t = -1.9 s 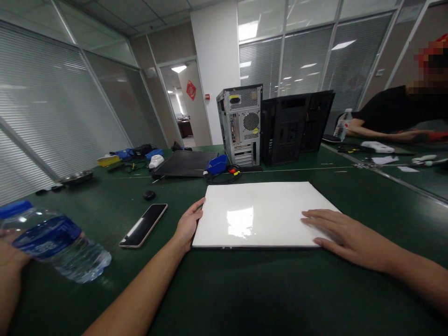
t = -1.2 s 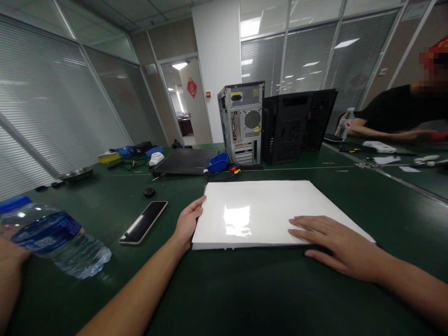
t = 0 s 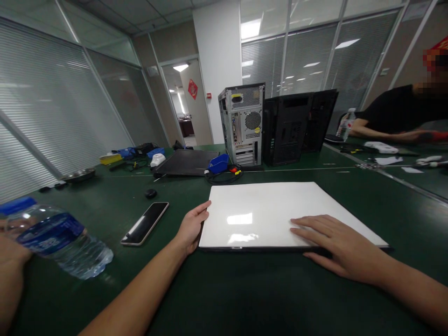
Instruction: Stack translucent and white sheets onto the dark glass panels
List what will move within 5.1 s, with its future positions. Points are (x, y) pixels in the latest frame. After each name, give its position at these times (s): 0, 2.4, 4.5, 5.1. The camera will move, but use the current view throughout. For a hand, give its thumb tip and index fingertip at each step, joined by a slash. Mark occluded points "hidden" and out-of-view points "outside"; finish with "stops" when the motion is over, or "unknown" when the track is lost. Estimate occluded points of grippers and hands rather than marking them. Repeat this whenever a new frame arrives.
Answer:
glossy translucent sheet: hidden hidden (384, 194) (391, 215)
left hand: (211, 213)/(211, 202) (216, 214)/(220, 206) (204, 212)/(202, 201) (207, 213)/(209, 204)

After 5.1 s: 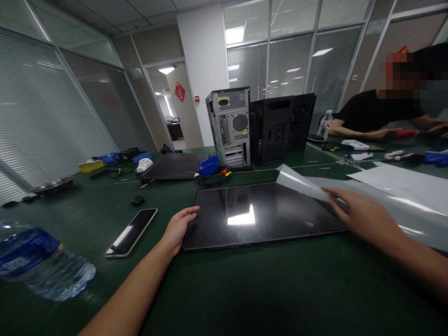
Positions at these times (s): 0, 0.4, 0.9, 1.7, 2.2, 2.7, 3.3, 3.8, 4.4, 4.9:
dark glass panel: (255, 216) (209, 217) (199, 218) (255, 243) (259, 243) (259, 243) (258, 243) (247, 246) (260, 243) (260, 242)
glossy translucent sheet: (364, 205) (298, 220) (273, 215) (255, 214) (255, 215) (255, 215) (255, 215) (255, 215) hidden hidden
white sheet: (410, 184) (410, 184) (410, 184) (410, 184) (410, 184) (382, 193) (356, 202) (285, 209) (257, 211) (256, 212)
right hand: (329, 203)/(325, 191) (315, 213)/(313, 206) (316, 211)/(315, 205) (316, 214)/(310, 205) (343, 196)/(342, 192) unknown

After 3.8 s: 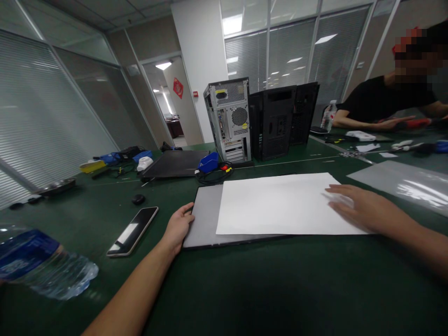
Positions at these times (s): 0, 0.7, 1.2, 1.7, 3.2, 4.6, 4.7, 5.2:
dark glass panel: (249, 242) (261, 239) (262, 238) (262, 238) (260, 239) stops
white sheet: (287, 204) (258, 207) stops
glossy translucent sheet: (410, 189) (410, 189) (410, 189) (389, 183) (311, 203) (268, 207) (264, 208) (257, 208)
right hand: (332, 202)/(328, 192) (329, 211)/(319, 199) (362, 192)/(363, 180) (374, 196)/(371, 188) (319, 207)/(315, 191) (324, 207)/(324, 196) (321, 209)/(319, 197) (319, 214)/(310, 199)

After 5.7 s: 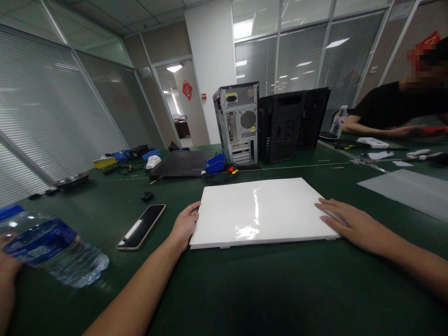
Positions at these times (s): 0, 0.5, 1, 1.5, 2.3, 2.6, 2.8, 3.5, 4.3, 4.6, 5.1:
glossy translucent sheet: (262, 212) (263, 211) (263, 210) (237, 211) (237, 211) (237, 211) (237, 211) hidden hidden hidden hidden
frosted translucent sheet: (412, 193) (412, 193) (412, 193) (410, 192) (343, 215) (333, 215) (332, 214) (280, 210) (266, 211) stops
right hand: (326, 220)/(317, 204) (325, 218)/(317, 204) (332, 212)/(324, 198) (385, 203)/(389, 203) (310, 238)/(292, 227) (342, 210)/(351, 206) (348, 207)/(357, 205) (333, 211)/(329, 197) (330, 218)/(325, 201) (328, 218)/(323, 201) (328, 219)/(322, 201)

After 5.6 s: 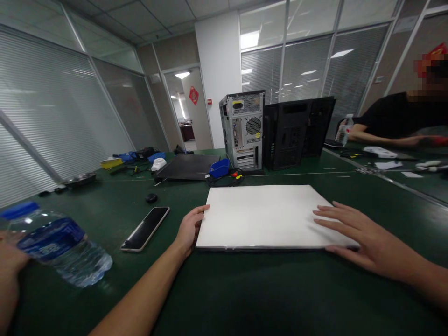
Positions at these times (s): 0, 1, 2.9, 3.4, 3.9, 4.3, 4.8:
dark glass panel: (272, 249) (282, 250) hidden hidden hidden hidden hidden
white sheet: (272, 217) (288, 218) hidden hidden hidden hidden hidden
frosted translucent sheet: (272, 217) (288, 218) hidden hidden hidden hidden hidden
dark glass panel: hidden hidden hidden hidden (299, 240) (278, 225) (267, 219)
frosted translucent sheet: hidden hidden hidden hidden (434, 203) (434, 203) (425, 208)
left hand: (207, 215)/(210, 208) (218, 227)/(221, 214) (214, 211)/(213, 209) (210, 210)/(220, 208) (214, 217)/(214, 208) (210, 223)/(208, 203) (204, 213)/(199, 204)
right hand: (334, 248)/(315, 221) (341, 250)/(326, 245) unknown

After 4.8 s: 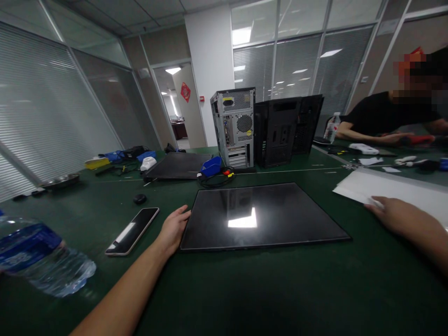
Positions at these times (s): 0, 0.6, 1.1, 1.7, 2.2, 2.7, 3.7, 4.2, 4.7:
dark glass panel: (257, 217) (258, 218) (255, 218) (229, 219) (202, 221) (198, 197) (264, 248) stops
frosted translucent sheet: (400, 202) (394, 205) (352, 218) (319, 228) (276, 229) (257, 220) stops
glossy translucent sheet: hidden hidden (414, 202) (414, 202) (414, 202) (414, 202) (414, 202) (404, 207) (403, 209)
left hand: (194, 214)/(189, 204) (201, 216)/(198, 203) (200, 217)/(198, 204) (199, 217)/(198, 204) (199, 217)/(198, 204) (201, 220)/(199, 203) (196, 219)/(199, 204) stops

